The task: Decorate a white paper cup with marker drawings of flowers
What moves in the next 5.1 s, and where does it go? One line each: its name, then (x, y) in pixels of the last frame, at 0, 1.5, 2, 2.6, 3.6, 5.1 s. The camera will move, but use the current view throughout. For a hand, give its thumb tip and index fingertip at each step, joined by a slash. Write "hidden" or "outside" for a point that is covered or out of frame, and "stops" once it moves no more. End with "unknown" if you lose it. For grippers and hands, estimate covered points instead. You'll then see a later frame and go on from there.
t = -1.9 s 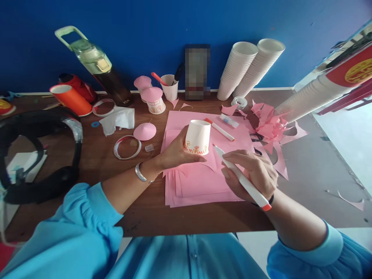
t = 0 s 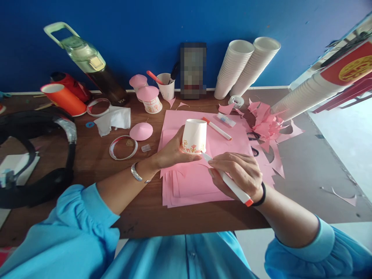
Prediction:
white marker with orange-red end: (227, 179) (228, 163) (230, 140) (226, 140) (223, 139) (226, 142)
left hand: (205, 158)/(200, 129) (205, 157)/(200, 129) (199, 155)/(196, 130) (196, 160)/(200, 134) (208, 159)/(202, 134) (194, 152)/(199, 131)
right hand: (211, 166)/(209, 167) (215, 160)/(209, 150) (207, 149)/(210, 136) (203, 150)/(208, 138) (203, 148)/(207, 139) (207, 149)/(207, 144)

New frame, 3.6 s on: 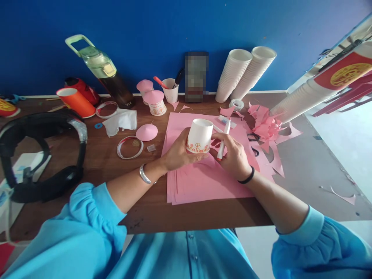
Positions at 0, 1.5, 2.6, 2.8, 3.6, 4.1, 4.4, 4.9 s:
white marker with orange-red end: (224, 139) (227, 142) (240, 150) (237, 170) (231, 174) (231, 173) (231, 173) (239, 167)
left hand: (211, 158)/(205, 134) (198, 151)/(202, 131) (199, 153)/(201, 137) (204, 153)/(205, 136) (204, 158)/(204, 139) stops
right hand: (206, 148)/(210, 139) (210, 148)/(209, 144) (230, 156)/(220, 135) (223, 167)/(217, 151) (219, 162)/(216, 163) (218, 162)/(215, 161) (219, 161)/(216, 162) (227, 158)/(221, 154)

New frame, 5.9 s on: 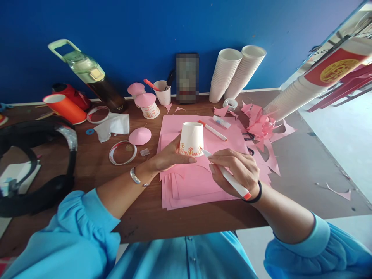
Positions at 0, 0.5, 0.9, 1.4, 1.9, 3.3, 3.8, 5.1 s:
white marker with orange-red end: (226, 174) (226, 174) (222, 180) (222, 180) (220, 180) (222, 179) (231, 177) (226, 180)
left hand: (197, 162)/(197, 143) (198, 162)/(198, 144) (199, 162)/(197, 146) (199, 162)/(199, 141) (199, 163)/(199, 142) (199, 163)/(198, 142) (197, 163)/(198, 141) (190, 157)/(197, 144)
right hand: (214, 160)/(209, 163) (214, 161)/(209, 163) (209, 167)/(205, 168) (209, 168)/(205, 170) (208, 167)/(203, 169) (209, 164)/(206, 169) (216, 165)/(212, 166) (213, 168)/(210, 171)

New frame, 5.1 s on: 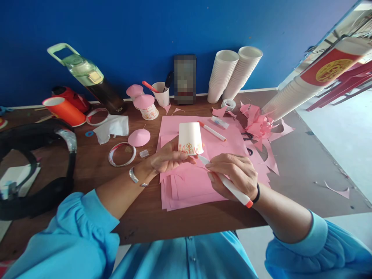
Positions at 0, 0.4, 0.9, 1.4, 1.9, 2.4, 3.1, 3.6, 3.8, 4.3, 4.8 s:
white marker with orange-red end: (224, 181) (222, 183) (220, 183) (219, 182) (222, 176) (221, 180) (225, 149) (215, 154) (215, 156) (224, 180) (222, 178)
left hand: (188, 157)/(196, 144) (188, 163)/(195, 149) (194, 164)/(196, 153) (195, 164)/(196, 155) (195, 164)/(198, 155) (197, 163)/(198, 154) (191, 161)/(198, 145) (195, 165)/(202, 146) (197, 166)/(201, 145) (197, 163)/(199, 152) (196, 165)/(200, 152)
right hand: (211, 169)/(208, 171) (208, 172)/(204, 172) (207, 172)/(202, 172) (206, 171)/(202, 172) (209, 164)/(205, 166) (209, 166)/(203, 170) (204, 156)/(208, 142) (200, 160)/(199, 149) (200, 160)/(200, 150) (208, 167)/(206, 169) (207, 164)/(204, 168)

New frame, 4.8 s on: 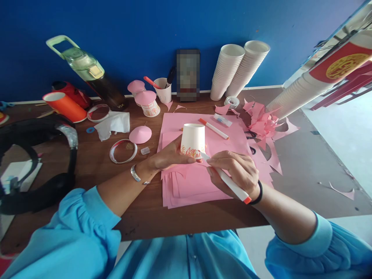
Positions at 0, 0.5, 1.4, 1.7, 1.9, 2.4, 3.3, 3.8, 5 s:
white marker with orange-red end: (225, 177) (225, 180) (225, 179) (231, 177) (229, 161) (217, 163) (226, 178) (226, 176) (225, 175)
left hand: (198, 163)/(202, 150) (198, 163)/(203, 148) (199, 162)/(201, 150) (196, 161)/(201, 149) (194, 157)/(203, 136) (197, 165)/(205, 142) (196, 160)/(204, 144) stops
right hand: (210, 163)/(207, 166) (210, 166)/(207, 169) (210, 164)/(209, 169) (215, 166)/(212, 164) (216, 158)/(213, 149) (206, 160)/(204, 155) (209, 165)/(206, 165) (210, 163)/(207, 164) (210, 163)/(205, 162)

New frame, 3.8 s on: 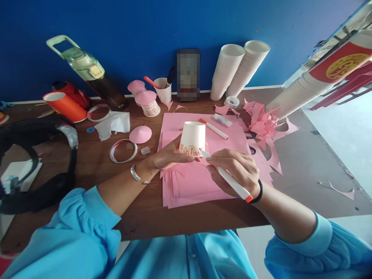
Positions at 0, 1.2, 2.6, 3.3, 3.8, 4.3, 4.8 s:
white marker with orange-red end: (226, 176) (225, 175) (226, 180) (231, 173) (224, 168) (230, 174) (225, 176)
left hand: (197, 160)/(204, 146) (196, 161)/(204, 145) (195, 160)/(201, 145) (194, 157)/(202, 140) (193, 162)/(201, 137) stops
right hand: (210, 162)/(207, 164) (210, 163)/(205, 162) (210, 166)/(206, 167) (215, 166)/(211, 159) (213, 162)/(206, 154) (214, 165)/(212, 159) (211, 165)/(209, 166)

